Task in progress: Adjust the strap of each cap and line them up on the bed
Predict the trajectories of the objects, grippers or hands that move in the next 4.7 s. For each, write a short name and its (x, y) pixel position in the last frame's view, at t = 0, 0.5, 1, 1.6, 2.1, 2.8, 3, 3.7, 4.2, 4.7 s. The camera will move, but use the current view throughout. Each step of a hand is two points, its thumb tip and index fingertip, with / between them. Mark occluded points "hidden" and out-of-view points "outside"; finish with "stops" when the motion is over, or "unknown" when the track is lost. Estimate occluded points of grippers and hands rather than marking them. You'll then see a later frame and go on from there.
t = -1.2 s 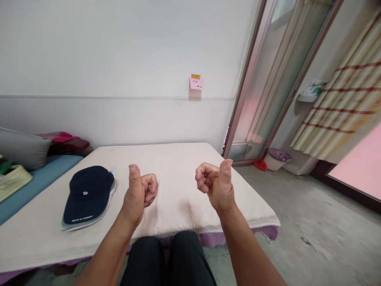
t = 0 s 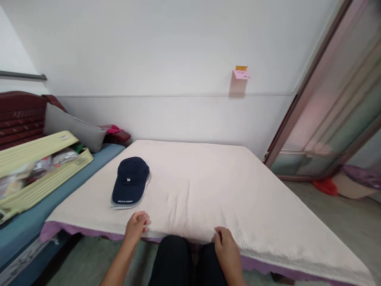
navy blue baseball cap: (130, 180) (130, 180) (133, 175) (180, 198) (207, 234) (207, 199) (206, 198) (207, 198) (195, 201) (202, 203)
left hand: (148, 215)/(146, 212) (121, 201)/(121, 203) (120, 187)/(123, 187) (176, 233)/(170, 223) (184, 256)/(182, 238) (178, 201)/(178, 197) (193, 189)/(194, 181) (195, 187)/(193, 183) (181, 173)/(187, 178) (191, 189)/(189, 183)
right hand: (215, 232)/(214, 229) (215, 229)/(213, 231) (215, 229)/(213, 231) (219, 223)/(207, 222) (235, 250)/(233, 233) (226, 211)/(225, 200) (223, 200)/(221, 190) (230, 189)/(219, 185) (205, 197)/(200, 198) (219, 184)/(218, 185)

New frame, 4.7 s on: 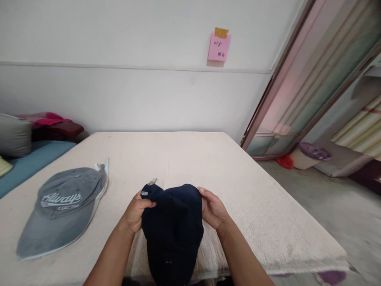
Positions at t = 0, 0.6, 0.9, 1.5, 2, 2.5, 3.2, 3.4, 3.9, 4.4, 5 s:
navy blue baseball cap: (173, 230) (182, 253) (183, 258) (180, 261) (178, 264) (175, 266) (175, 272) (175, 273) (175, 272) (173, 272) (175, 275)
left hand: (158, 205)/(156, 194) (169, 206)/(175, 205) (169, 216)/(171, 209) (174, 209)/(177, 206) (167, 210)/(171, 206) (165, 215)/(169, 210) (171, 226)/(175, 227) (173, 222)/(178, 221) (172, 221)/(182, 220) (170, 215)/(179, 218) (176, 229)/(179, 221)
right hand: (198, 191)/(196, 192) (203, 208)/(199, 206) (194, 221)/(192, 219) (192, 196)/(190, 200) (189, 200)/(188, 209) (184, 214)/(186, 221) (183, 222)/(184, 227) (181, 221)/(182, 223) (178, 216)/(174, 217) (184, 219)/(182, 218) (183, 222)/(181, 219)

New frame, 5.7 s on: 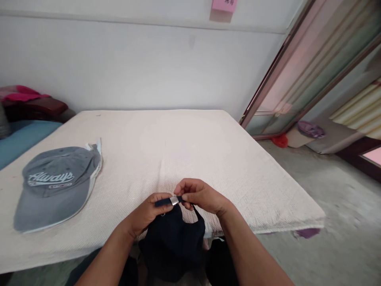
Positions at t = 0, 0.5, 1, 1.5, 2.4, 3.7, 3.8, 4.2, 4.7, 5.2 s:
navy blue baseball cap: (173, 241) (174, 242) (175, 242) (176, 242) (175, 242) (176, 235) (172, 228) (173, 202) (163, 190) (162, 171)
left hand: (175, 206)/(179, 201) (175, 207)/(178, 201) (177, 208)/(180, 203) (167, 191)/(180, 203) (178, 210)/(186, 203) (165, 190)/(172, 190) (157, 183)/(165, 185) (143, 174)/(156, 172) unknown
right hand: (182, 199)/(177, 195) (181, 200)/(178, 194) (178, 202)/(175, 196) (177, 200)/(177, 196) (175, 200)/(176, 198) (182, 182)/(181, 183) (183, 180)/(180, 183) (198, 172)/(196, 165) (196, 170)/(190, 172) (194, 182)/(190, 179)

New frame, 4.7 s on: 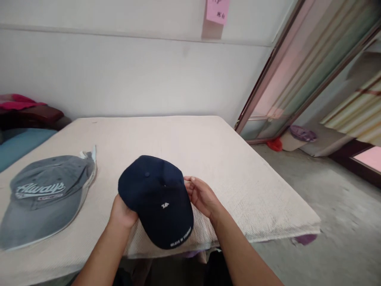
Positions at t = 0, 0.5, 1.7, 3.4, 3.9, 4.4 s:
navy blue baseball cap: (156, 200) (154, 181) (162, 176) (229, 142) stops
right hand: (190, 177)/(184, 180) (188, 190)/(185, 187) (194, 181)/(189, 178) unknown

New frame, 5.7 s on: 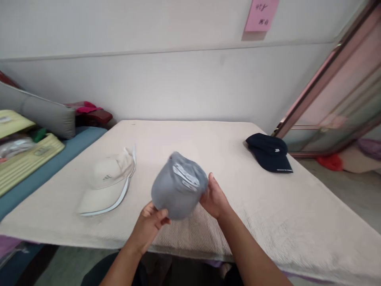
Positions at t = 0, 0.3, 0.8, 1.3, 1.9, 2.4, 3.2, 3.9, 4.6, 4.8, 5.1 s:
gray 'Always' baseball cap: (179, 187) (191, 209) (194, 227) (198, 236) (202, 243) (203, 245) (201, 245) stops
left hand: (166, 211)/(165, 204) (162, 203)/(175, 209) (183, 214)/(184, 199) (189, 204)/(191, 194) (192, 197)/(196, 202) (202, 203)/(203, 204) (196, 201)/(198, 206) (193, 198)/(195, 199) (194, 198)/(193, 200) (194, 199)/(196, 202) (190, 201)/(191, 198)
right hand: (207, 173)/(195, 176) (210, 189)/(204, 182) (219, 197)/(209, 192) (217, 194)/(209, 196) (212, 193)/(207, 194) (201, 197)/(204, 202) (196, 201)/(199, 202) (200, 200)/(198, 199) (196, 199)/(199, 203) (202, 193)/(204, 200) (201, 199)/(203, 203)

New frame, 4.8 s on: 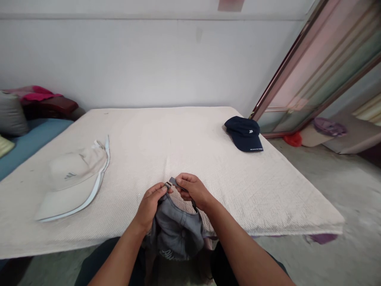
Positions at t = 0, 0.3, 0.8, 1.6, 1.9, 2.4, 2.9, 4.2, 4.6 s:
gray 'Always' baseball cap: (177, 227) (177, 227) (177, 228) (177, 228) (177, 229) (177, 228) (177, 230) (176, 230) (177, 235)
left hand: (168, 187)/(171, 189) (165, 190)/(167, 186) (166, 191)/(168, 191) (169, 192)/(173, 195) (170, 192)/(172, 194) (170, 192)/(171, 194) (171, 192)/(174, 197) (172, 196)/(174, 195) (173, 202)/(173, 206)
right hand: (176, 180)/(179, 186) (175, 186)/(178, 190) (174, 187)/(177, 191) (174, 187)/(177, 191) (175, 186)/(178, 190) (174, 190)/(176, 191) (174, 190)/(174, 192) (182, 181)/(183, 180) (186, 181)/(186, 179)

